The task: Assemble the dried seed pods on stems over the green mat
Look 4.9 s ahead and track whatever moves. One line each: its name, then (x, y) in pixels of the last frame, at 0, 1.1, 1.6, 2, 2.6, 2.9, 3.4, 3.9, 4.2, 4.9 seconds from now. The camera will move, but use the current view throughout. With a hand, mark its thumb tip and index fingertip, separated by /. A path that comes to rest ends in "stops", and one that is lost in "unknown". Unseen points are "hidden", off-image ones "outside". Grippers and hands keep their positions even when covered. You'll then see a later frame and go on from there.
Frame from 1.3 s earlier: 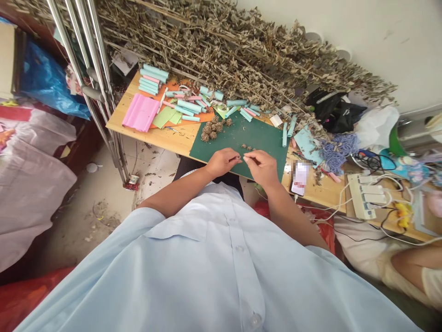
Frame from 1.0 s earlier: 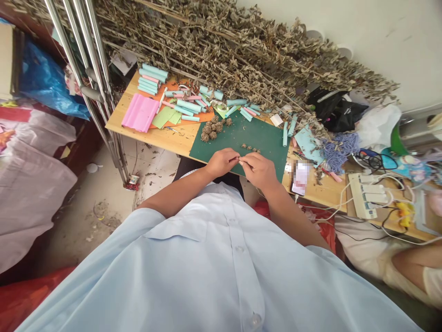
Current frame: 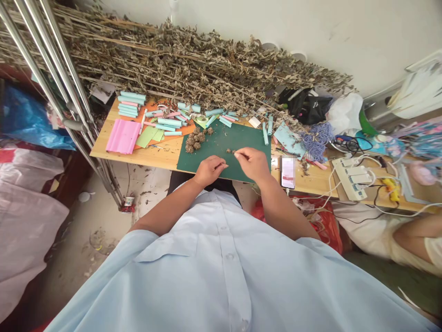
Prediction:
right hand: (237, 155)/(234, 156) (231, 160)/(228, 160) (228, 163)/(225, 164) (228, 164)/(225, 167) (228, 162)/(227, 166) (228, 163)/(227, 164) (229, 163)/(226, 167) (228, 165)/(228, 164) (225, 168)/(227, 164) (224, 166)/(227, 163)

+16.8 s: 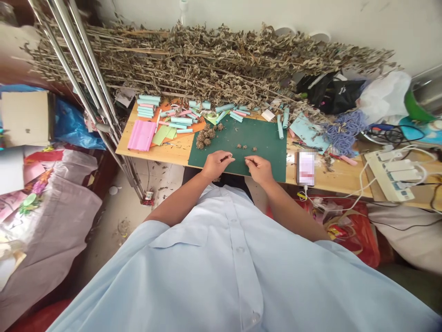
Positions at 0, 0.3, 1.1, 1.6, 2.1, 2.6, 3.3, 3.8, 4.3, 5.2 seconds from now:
small pink paper tube: (229, 159) (226, 150) (214, 152) (214, 159) (216, 160) (220, 158) (233, 157) stops
small brown dried ball: (244, 147) (244, 147) (244, 147) (244, 147) (244, 147) (244, 147) (244, 147) (244, 147) (240, 155) (236, 157)
left hand: (234, 158)/(232, 159) (225, 141)/(225, 146) (213, 143)/(212, 148) (213, 151)/(212, 155) (219, 155)/(217, 156) (225, 154)/(223, 154) (238, 158)/(236, 157) (238, 159)/(237, 159) (239, 159)/(240, 157) (239, 160)/(243, 160)
right hand: (247, 160)/(243, 159) (246, 161)/(242, 161) (241, 171)/(236, 167) (227, 175)/(222, 157) (238, 172)/(236, 155) (227, 172)/(226, 156) (250, 151)/(247, 145) (247, 148)/(244, 149) (243, 155)/(241, 155) (241, 157)/(238, 159)

